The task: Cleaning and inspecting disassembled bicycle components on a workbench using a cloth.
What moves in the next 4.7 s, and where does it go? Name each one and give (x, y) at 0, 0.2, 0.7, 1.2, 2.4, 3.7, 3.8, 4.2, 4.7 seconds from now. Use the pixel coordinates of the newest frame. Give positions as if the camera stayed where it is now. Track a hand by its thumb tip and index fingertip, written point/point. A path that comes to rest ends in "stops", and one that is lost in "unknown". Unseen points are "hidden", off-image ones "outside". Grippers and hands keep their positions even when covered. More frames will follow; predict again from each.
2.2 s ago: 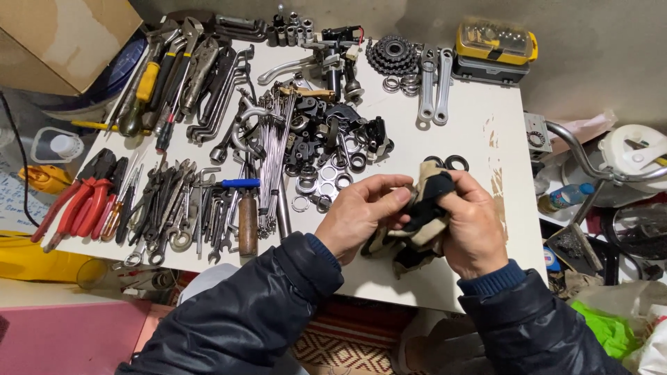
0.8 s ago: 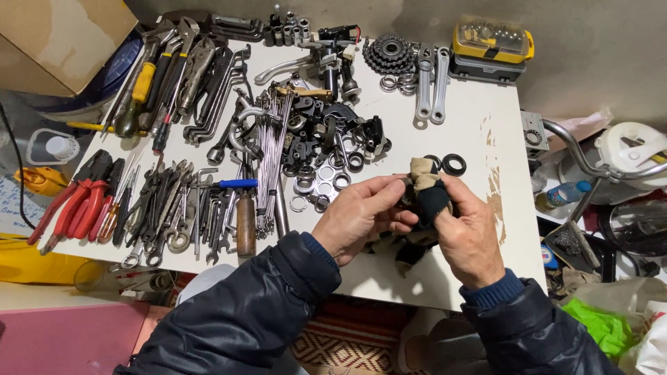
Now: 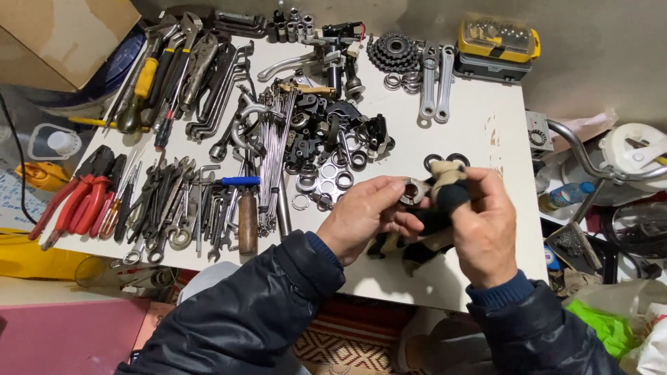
black and beige patterned cloth: (436, 214) (416, 219) (414, 209) (425, 216) (413, 218) (404, 222) (402, 220) (418, 211) (420, 220)
small cylindrical metal nut: (411, 191) (398, 188) (397, 186) (405, 193) (404, 200) hidden hidden hidden (414, 202)
left hand: (404, 182)/(419, 185) (391, 180)/(405, 186) (391, 174)/(403, 182) (400, 180)/(412, 201) (404, 188)/(407, 207) (400, 196)/(413, 202) (400, 202)/(413, 205) (406, 190)/(413, 194) (408, 196)/(414, 201)
right hand: (439, 186)/(445, 169) (417, 207)/(418, 186) (415, 208)/(419, 176) (423, 187)/(430, 174) (418, 189)/(418, 175) (401, 196)/(398, 177) (401, 200)/(397, 181) (439, 192)/(440, 164) (443, 178)/(433, 156)

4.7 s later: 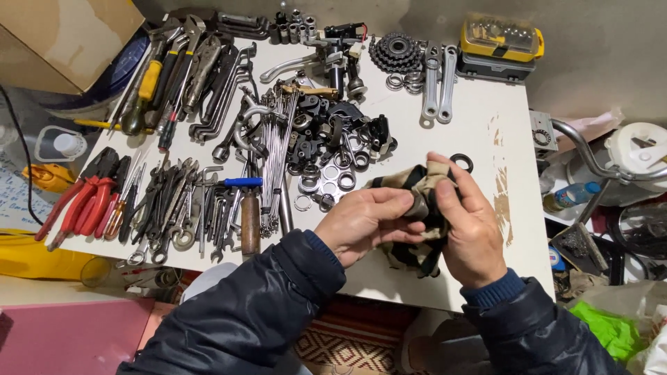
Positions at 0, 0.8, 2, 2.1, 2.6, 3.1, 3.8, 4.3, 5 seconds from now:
small cylindrical metal nut: (417, 203) hidden (415, 200) (414, 199) (410, 195) (406, 196) (419, 196) (412, 191) (414, 189)
left hand: (411, 198)/(418, 202) (411, 185)/(416, 192) (410, 193)/(410, 201) (407, 189)/(408, 200) (409, 185)/(407, 191) (412, 187)/(403, 191) (416, 195)/(416, 184) (408, 196)/(408, 184) (402, 178)/(410, 181)
right hand: (446, 179)/(436, 157) (433, 201)/(437, 155) (438, 181)/(427, 165) (426, 193)/(423, 168) (427, 192)/(422, 166) (421, 197)/(418, 173) (440, 192)/(442, 167) (431, 199)/(437, 182) (436, 189)/(435, 172)

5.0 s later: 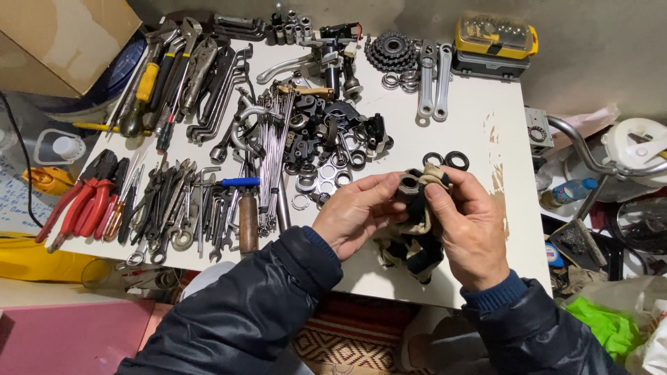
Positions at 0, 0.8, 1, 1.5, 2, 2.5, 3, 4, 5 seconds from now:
left hand: (396, 176)/(404, 179) (399, 182)/(413, 162) (402, 186)/(414, 168) (401, 180)/(406, 165) (401, 179)/(410, 188) (401, 175)/(409, 197) (397, 168)/(407, 196) (401, 174)/(412, 205) (403, 186)/(414, 177)
right hand: (429, 186)/(428, 169) (441, 185)/(444, 169) (442, 180)/(452, 161) (430, 184)/(434, 170) (416, 188)/(420, 171) (406, 186)/(410, 172) (403, 192)/(404, 180) (425, 172)/(423, 170) (425, 186)/(433, 164)

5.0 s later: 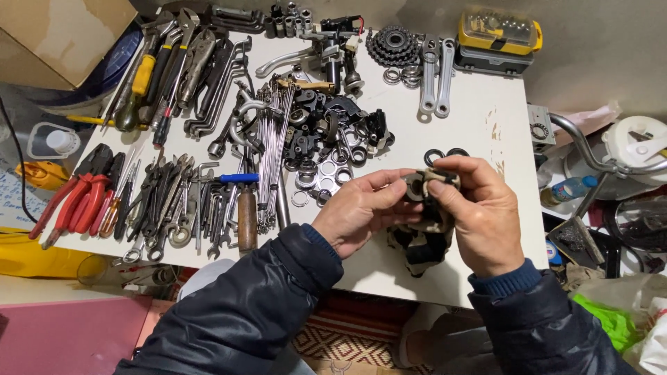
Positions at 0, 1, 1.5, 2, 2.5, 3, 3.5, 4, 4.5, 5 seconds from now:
left hand: (405, 184)/(417, 174) (407, 179)/(419, 175) (391, 164)/(406, 176) (403, 176)/(417, 172) (402, 172)/(424, 186) (399, 173)/(421, 197) (404, 174)/(422, 199) (408, 174)/(424, 200) (416, 182)/(426, 208) (412, 182)/(422, 208)
right hand: (428, 184)/(437, 161) (431, 166)/(428, 169) (442, 167)/(430, 162) (434, 184)/(432, 157) (432, 184)/(435, 159) (433, 185)/(435, 164) (416, 199)/(418, 173) (428, 184)/(426, 169) (435, 169)/(433, 168) (420, 187)/(427, 175)

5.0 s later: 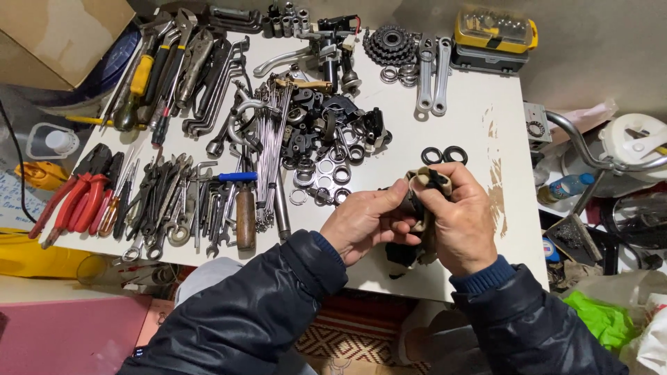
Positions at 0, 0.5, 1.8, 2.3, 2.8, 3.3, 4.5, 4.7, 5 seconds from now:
black and beige patterned cloth: (419, 219) (428, 205) (421, 228) (406, 218) (406, 218) (409, 222) (400, 224) stops
small cylindrical metal nut: (410, 195) (410, 187) (411, 191) (404, 175) (404, 175) (408, 185) hidden hidden hidden
left hand: (408, 179)/(418, 205) (401, 170)/(415, 188) (398, 169)/(421, 194) (388, 160)/(409, 181) (397, 163)/(415, 169) (401, 177)/(414, 175) (397, 174)/(407, 190) (400, 175)/(405, 194) (398, 173)/(403, 196)
right hand: (415, 184)/(422, 172) (456, 158)/(443, 145) (461, 183)/(446, 170) (427, 186)/(421, 173) (418, 182)/(423, 171) (423, 190)/(434, 184) (404, 194)/(410, 181) (411, 184)/(417, 172) (400, 191)/(409, 181)

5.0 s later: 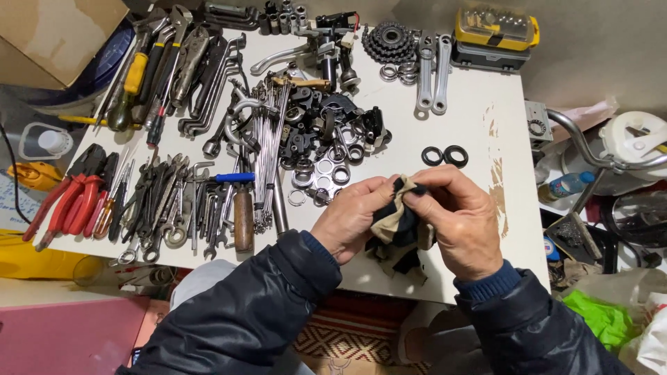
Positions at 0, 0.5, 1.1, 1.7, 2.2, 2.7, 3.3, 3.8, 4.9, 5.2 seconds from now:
black and beige patterned cloth: (402, 224) (417, 216) (407, 217) (404, 222) (404, 223) (417, 217) (404, 225) (401, 225) (414, 240) (402, 234)
left hand: (398, 174)/(402, 197) (392, 166)/(408, 182) (397, 175)/(406, 189) (404, 186)/(409, 177) (405, 188)/(407, 173) (395, 175)/(403, 160) (398, 179)/(402, 159) (405, 186)/(410, 164) (411, 203)/(415, 187) (399, 175)/(406, 198)
right hand: (400, 192)/(409, 183) (447, 165)/(454, 155) (420, 174)/(428, 161) (421, 179)/(430, 167) (421, 183)/(430, 172) (447, 175)/(456, 163) (414, 186)/(421, 172) (424, 190)/(422, 178) (416, 204)/(424, 195) (422, 194)/(419, 193)

